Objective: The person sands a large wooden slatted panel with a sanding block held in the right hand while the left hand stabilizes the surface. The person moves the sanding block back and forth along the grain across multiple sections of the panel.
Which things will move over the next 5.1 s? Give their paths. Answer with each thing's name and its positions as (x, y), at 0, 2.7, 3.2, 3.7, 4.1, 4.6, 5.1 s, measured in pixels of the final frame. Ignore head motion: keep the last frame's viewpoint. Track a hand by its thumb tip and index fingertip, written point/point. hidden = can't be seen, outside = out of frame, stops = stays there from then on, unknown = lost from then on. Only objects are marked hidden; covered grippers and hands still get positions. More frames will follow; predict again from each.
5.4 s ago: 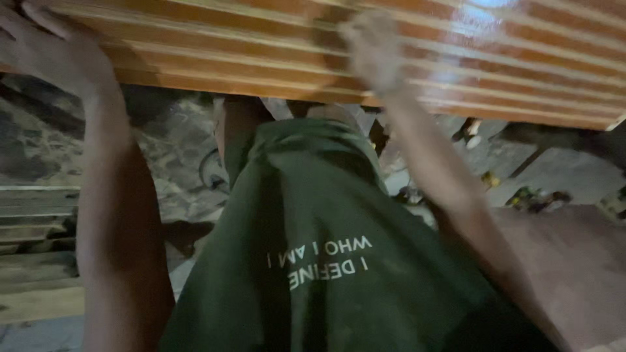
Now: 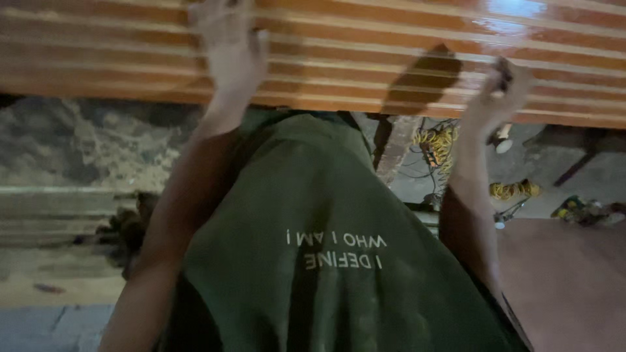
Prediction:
small sanding block: (503, 72) hidden outside outside outside outside outside
left hand: (261, 28)/outside (94, 4)/outside (286, 1)/outside (251, 3)/outside (270, 24)/(273, 9) (208, 11)/(212, 0) (323, 25)/(332, 7)
right hand: (507, 71)/(504, 64) (181, 8)/(171, 4) (321, 6)/outside outside (318, 21)/(303, 4) (248, 5)/outside (361, 17)/(359, 7)

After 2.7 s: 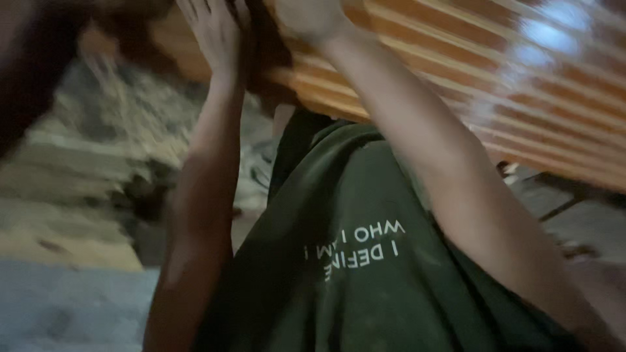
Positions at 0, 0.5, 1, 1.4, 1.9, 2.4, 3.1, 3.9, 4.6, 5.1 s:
small sanding block: hidden (428, 14) (402, 10) (380, 7) (353, 3) (457, 37) (345, 1) (341, 7) (453, 15) (474, 14)
left hand: outside (403, 33)/(425, 18) (372, 28)/(381, 19) (379, 48)/(387, 37) (329, 24)/(338, 16) (423, 59)/(438, 47) (327, 11)/(331, 11) (320, 18)/(324, 17) (423, 33)/(441, 21) outside
right hand: (306, 16)/(301, 12) (432, 45)/(429, 34) (406, 33)/(400, 29) (421, 55)/(416, 39) (372, 30)/(365, 24) (464, 63)/(466, 55) (365, 32)/(358, 21) (356, 37)/(350, 22) (463, 43)/(460, 26) unknown

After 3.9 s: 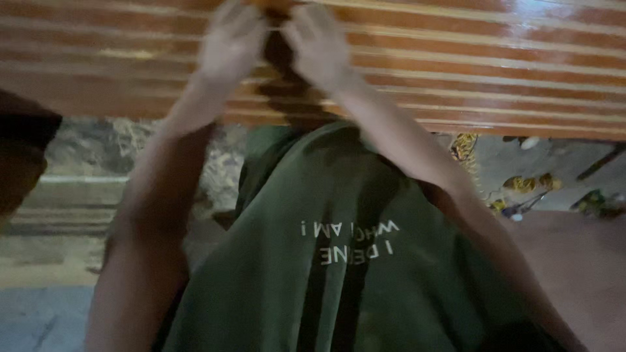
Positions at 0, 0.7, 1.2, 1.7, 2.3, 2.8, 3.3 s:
small sanding block: (276, 15) outside outside outside outside outside outside
left hand: (258, 31)/(261, 29) (365, 20)/(379, 5) outside (401, 17)/(409, 2) (252, 8)/(258, 5) (295, 16)/(303, 1) (331, 19)/(339, 5)
right hand: (301, 39)/(289, 26) (408, 21)/(397, 5) unknown

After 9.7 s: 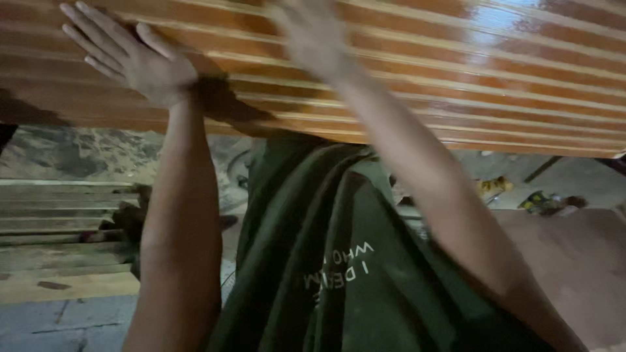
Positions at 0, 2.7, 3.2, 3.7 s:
small sanding block: (279, 10) outside outside hidden
left hand: (139, 33)/(87, 14) (191, 6)/outside (176, 11)/outside (170, 14)/outside
right hand: (290, 25)/(278, 14) outside outside unknown

